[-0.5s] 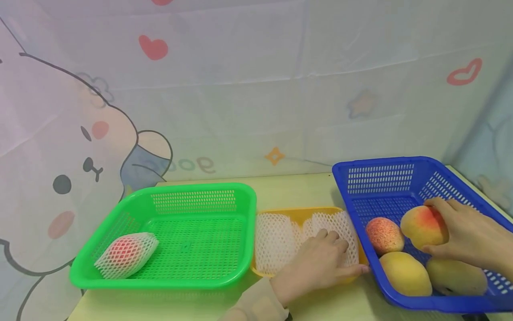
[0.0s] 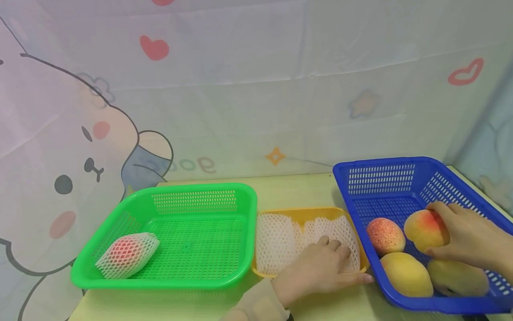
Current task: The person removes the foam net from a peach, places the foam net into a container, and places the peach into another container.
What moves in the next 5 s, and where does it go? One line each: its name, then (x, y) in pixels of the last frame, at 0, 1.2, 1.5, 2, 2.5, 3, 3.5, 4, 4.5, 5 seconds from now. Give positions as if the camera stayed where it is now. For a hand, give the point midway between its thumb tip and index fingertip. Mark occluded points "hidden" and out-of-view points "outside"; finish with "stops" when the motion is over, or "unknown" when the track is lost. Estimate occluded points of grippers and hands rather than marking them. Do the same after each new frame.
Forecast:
yellow peach with red blush: (427, 231) (426, 233) (428, 234) (432, 234) (435, 235) (435, 236) (433, 236) (442, 237) stops
left hand: (348, 265) (348, 266) (349, 266) (350, 264) (350, 259) (343, 249) (336, 240) (333, 234) (324, 236) (304, 235)
right hand: (413, 225) (413, 227) (414, 226) (415, 225) (415, 225) (412, 225) (406, 224) (400, 226) (380, 226) (359, 227)

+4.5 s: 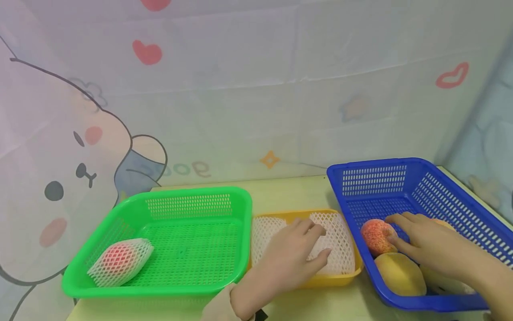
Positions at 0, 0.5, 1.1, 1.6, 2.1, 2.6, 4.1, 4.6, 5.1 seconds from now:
left hand: (320, 237) (300, 237) (286, 239) (271, 241) (254, 241) (234, 235) (185, 230) (173, 228) (159, 228)
right hand: (374, 227) (353, 228) (343, 228) stops

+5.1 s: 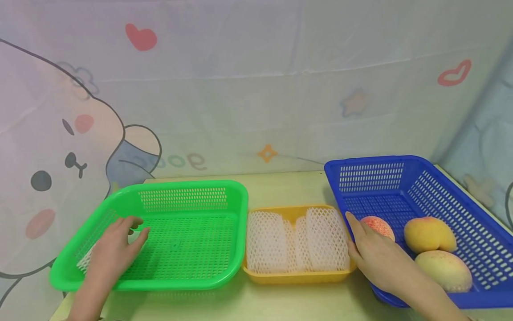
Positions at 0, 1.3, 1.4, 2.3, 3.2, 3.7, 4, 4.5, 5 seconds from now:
pink speckled peach: (110, 252) (110, 252) (110, 252) (117, 251) (118, 251) (118, 249) (120, 246) (120, 241) (122, 240)
white foam net: (87, 259) (87, 259) (87, 259) (127, 249) (127, 249) (126, 249) (126, 246) (126, 241) (128, 239)
left hand: (152, 222) (124, 228) (125, 229) (128, 244) (126, 243) (128, 242) (129, 239) (127, 235) (130, 233)

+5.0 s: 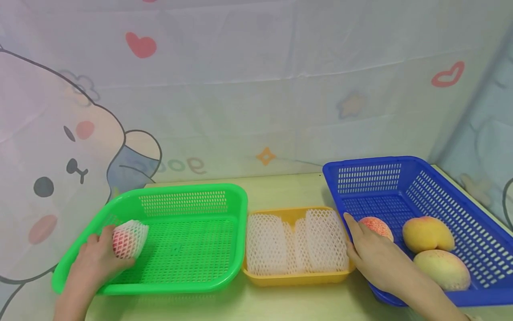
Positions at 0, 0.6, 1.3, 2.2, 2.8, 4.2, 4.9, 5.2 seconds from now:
pink speckled peach: (123, 243) (128, 243) (135, 242) (147, 238) (161, 238) (193, 233) (219, 231) (230, 232)
white foam net: (130, 240) (133, 241) (139, 240) (151, 237) (164, 236) (197, 231) (223, 228) (234, 229)
left hand: (131, 237) (134, 238) (140, 239) (152, 235) (164, 233) (195, 229) (219, 226) (230, 227)

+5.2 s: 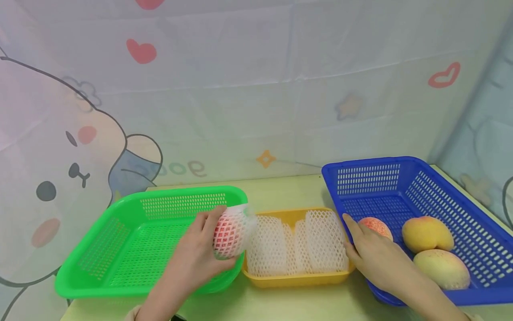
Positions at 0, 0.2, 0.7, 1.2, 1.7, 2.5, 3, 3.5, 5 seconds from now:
pink speckled peach: (230, 234) (239, 236) (260, 241) (283, 254) (293, 262) (294, 264) (296, 267) (299, 268) (314, 263)
white foam net: (234, 231) (243, 233) (265, 238) (288, 252) (300, 260) (302, 265) (303, 270) (304, 272) (303, 263)
left hand: (230, 228) (238, 229) (258, 235) (277, 247) (284, 255) (286, 257) (291, 260) (294, 260) (283, 254)
right hand: (336, 225) (334, 226) (333, 228) (325, 233) (314, 244) (307, 253) (309, 266) (302, 271) (311, 263)

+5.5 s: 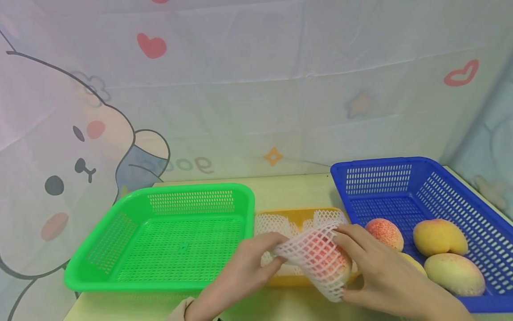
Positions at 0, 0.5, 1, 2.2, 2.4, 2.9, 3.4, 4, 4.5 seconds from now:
pink speckled peach: (329, 259) (334, 255) (341, 248) (367, 229) (373, 226) (385, 221) (409, 213) (416, 211) (417, 214)
white foam net: (315, 259) (316, 254) (314, 246) (300, 235) (298, 233) (295, 232) (294, 227) stops
left hand: (286, 249) (284, 246) (280, 245) (271, 245) (274, 248) (280, 246) (284, 243) (290, 233) (297, 234)
right hand: (327, 258) (332, 254) (337, 245) (356, 227) (359, 226) (370, 223) (395, 214) (400, 211) (402, 213)

